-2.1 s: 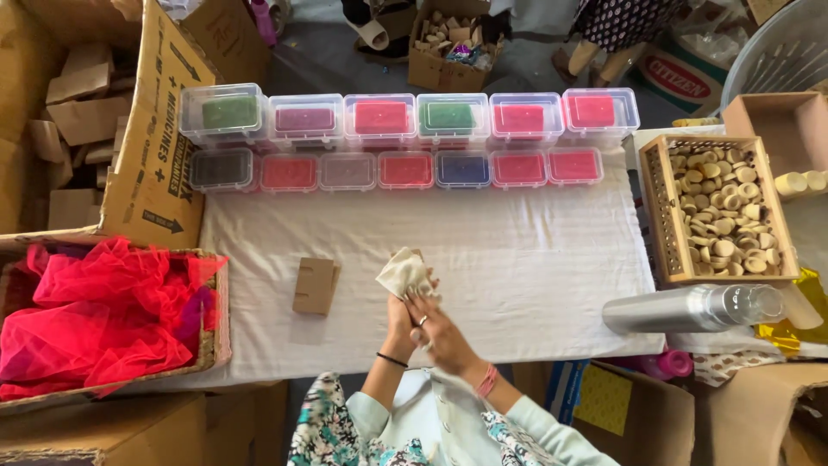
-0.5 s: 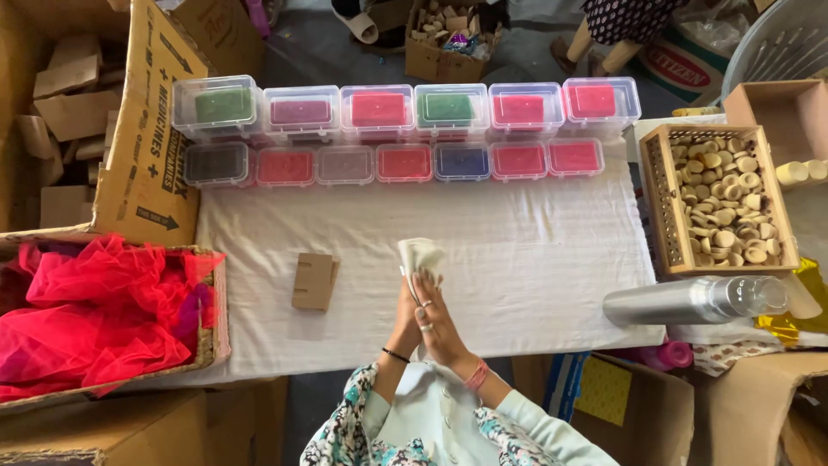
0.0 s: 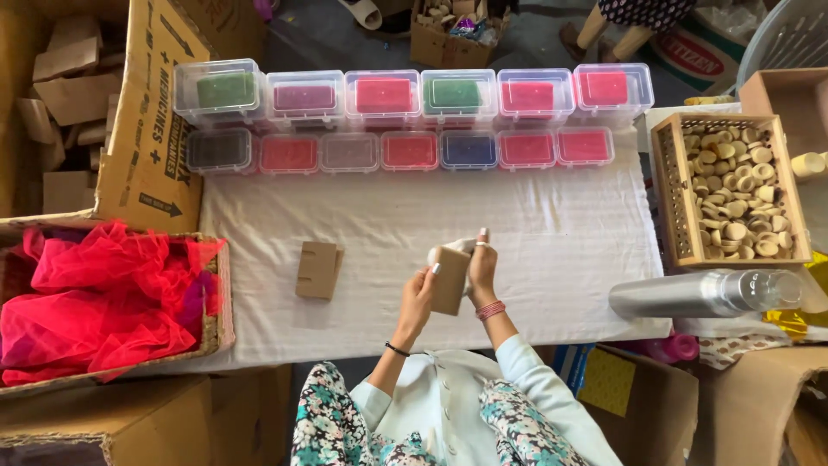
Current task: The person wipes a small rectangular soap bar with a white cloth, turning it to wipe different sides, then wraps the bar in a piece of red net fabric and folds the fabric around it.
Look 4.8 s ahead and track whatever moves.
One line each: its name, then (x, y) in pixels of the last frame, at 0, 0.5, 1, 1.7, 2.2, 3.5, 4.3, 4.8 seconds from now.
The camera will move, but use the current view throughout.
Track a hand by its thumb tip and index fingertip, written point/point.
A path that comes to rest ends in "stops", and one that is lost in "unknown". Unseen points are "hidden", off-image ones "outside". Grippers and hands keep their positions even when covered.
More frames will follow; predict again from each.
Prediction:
white cloth: (458, 249) (420, 254) (402, 251) (488, 286) (496, 255) (418, 250) (436, 239) (424, 250)
brown rectangular bar: (449, 281) (403, 262) (432, 254) (474, 241) (488, 245) stops
brown rectangular bar: (317, 269) (317, 269) (317, 269) (317, 269) (324, 262) hidden (435, 278) (426, 284)
left hand: (433, 270)/(443, 270) (396, 270)/(414, 260) (380, 258)/(411, 239) (364, 259)/(322, 246) (343, 274)/(310, 253) (416, 272)/(438, 264) (419, 270)/(439, 262) (412, 267)/(435, 258)
right hand: (483, 229)/(463, 249) (414, 298)/(414, 266) (399, 307)/(395, 273) (490, 258)/(492, 258) (511, 251)/(514, 243) (427, 271)/(418, 238) (454, 265)/(444, 245) (435, 284)/(432, 256)

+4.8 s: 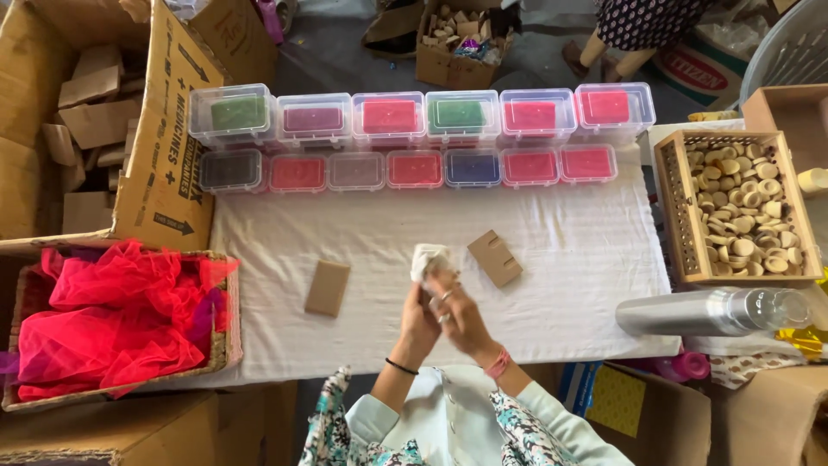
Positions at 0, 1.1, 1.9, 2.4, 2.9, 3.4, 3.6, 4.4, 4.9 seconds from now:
white cloth: (428, 261) (422, 261) (414, 258) (422, 257) (408, 283) (401, 270) (413, 271) (409, 249) (407, 238)
left hand: (417, 279)/(439, 269) (423, 285)/(443, 276) (417, 284)/(437, 275) (426, 282)/(440, 278) (408, 282)/(426, 283) (398, 280)/(413, 269) (410, 282)/(426, 277) (404, 281)/(419, 269) (403, 281)/(418, 268)
right hand: (440, 296)/(436, 268) (432, 287)/(430, 257) (425, 286)/(423, 253) (441, 267)/(441, 237) (424, 308)/(422, 307) (416, 309)/(412, 278) (434, 291)/(433, 266) (424, 286)/(422, 250) (420, 273)/(422, 243)

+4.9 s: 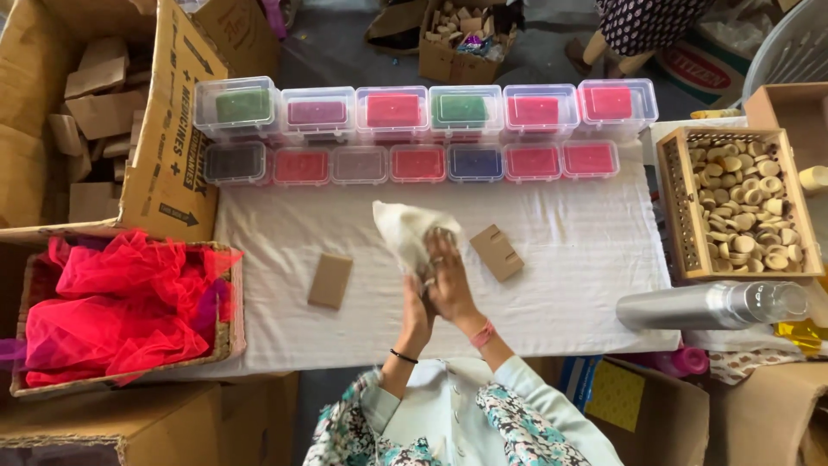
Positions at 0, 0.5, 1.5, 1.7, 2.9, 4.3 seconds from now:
white cloth: (410, 232) (448, 253) (443, 243) (436, 256) (421, 267) (446, 236)
brown rectangular bar: hidden (409, 267) (440, 300) (448, 308) hidden hidden
left hand: (406, 274)/(421, 262) (392, 262)/(402, 259) (414, 279)/(432, 279) (444, 279)/(448, 286) (395, 274)/(429, 263) (423, 264)/(439, 259)
right hand: (423, 267)/(425, 237) (442, 294)/(435, 290) (428, 282)/(429, 255) (435, 258)/(448, 268) (417, 307)/(411, 284) (448, 287)/(448, 264)

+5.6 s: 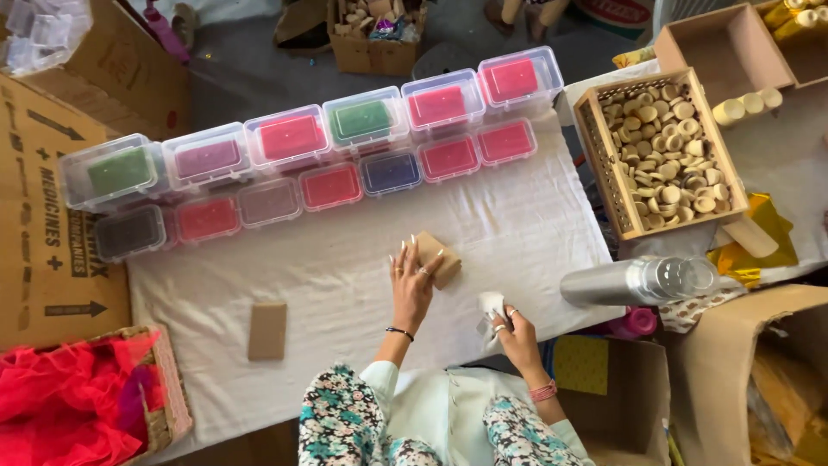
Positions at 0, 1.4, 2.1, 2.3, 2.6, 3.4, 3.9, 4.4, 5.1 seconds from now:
white cloth: (490, 315) (490, 319) (494, 320) (491, 292) (444, 290) (444, 309) (407, 280) (412, 273) (439, 275)
brown rectangular bar: (441, 265) (441, 265) (441, 265) (445, 280) (440, 280) (428, 281) (423, 296) (419, 309) (416, 293)
brown rectangular bar: (433, 256) (436, 262) (438, 265) (440, 275) (435, 277) (421, 282) (416, 298) (411, 313) (413, 290)
left hand: (429, 277)/(440, 256) (450, 287)/(421, 236) (454, 287)/(419, 237) (462, 302)/(418, 248) (463, 330)/(418, 264) (453, 327)/(391, 260) (410, 302)/(423, 284) (404, 309)/(416, 288) (366, 304)/(386, 293)
right hand: (495, 317)/(497, 311) (494, 322)/(498, 311) (501, 313)/(502, 311) (498, 296)/(493, 285) (449, 287)/(442, 258) (446, 303)/(442, 287) (427, 293)/(415, 266) (433, 286)/(423, 264) (443, 288)/(437, 282)

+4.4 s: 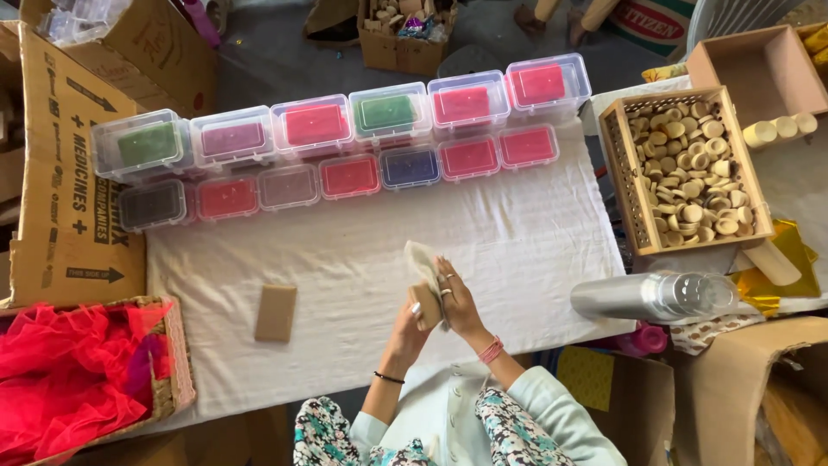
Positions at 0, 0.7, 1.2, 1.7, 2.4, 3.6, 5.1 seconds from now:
white cloth: (424, 267) (452, 271) (464, 267) (427, 266) (416, 272) (442, 268) (442, 287)
brown rectangular bar: (428, 304) (426, 288) (443, 297) hidden hidden (438, 303) (407, 297)
brown rectangular bar: (420, 307) (423, 285) (441, 295) hidden hidden (436, 302) (404, 289)
left hand: (414, 303)/(427, 283) (377, 295)/(396, 285) (416, 295)/(449, 302) (419, 294)/(437, 285) (423, 299)/(436, 293) (451, 328)/(422, 268) (370, 288)/(402, 275)
right hand: (445, 282)/(437, 259) (455, 284)/(449, 278) (472, 277)/(464, 262) (434, 299)/(440, 263) (438, 295)/(437, 265) (443, 295)/(446, 294) (466, 290)/(455, 263)

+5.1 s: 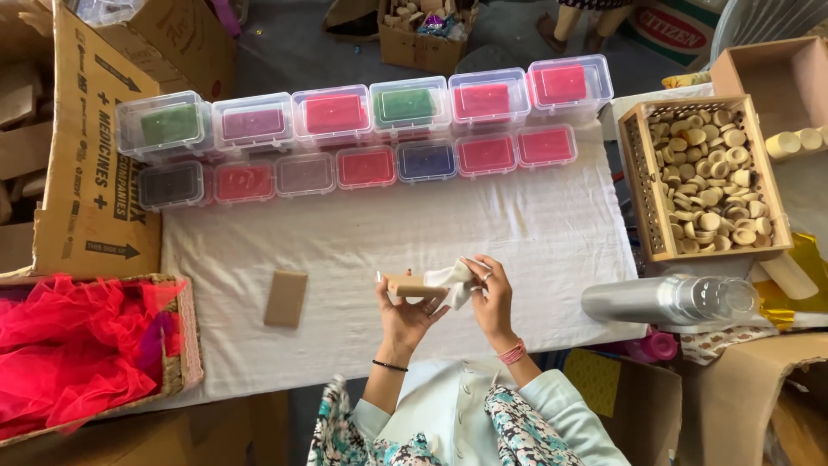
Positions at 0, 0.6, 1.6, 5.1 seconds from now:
white cloth: (452, 281) (445, 284) (456, 281) (474, 279)
brown rectangular bar: (415, 290) (401, 287) (436, 298) (400, 291)
brown rectangular bar: (413, 282) (399, 280) (440, 298) (396, 286)
left hand: (379, 279)/(412, 268) (378, 277)/(396, 268) (412, 296)/(450, 303) (73, 375)/(17, 387)

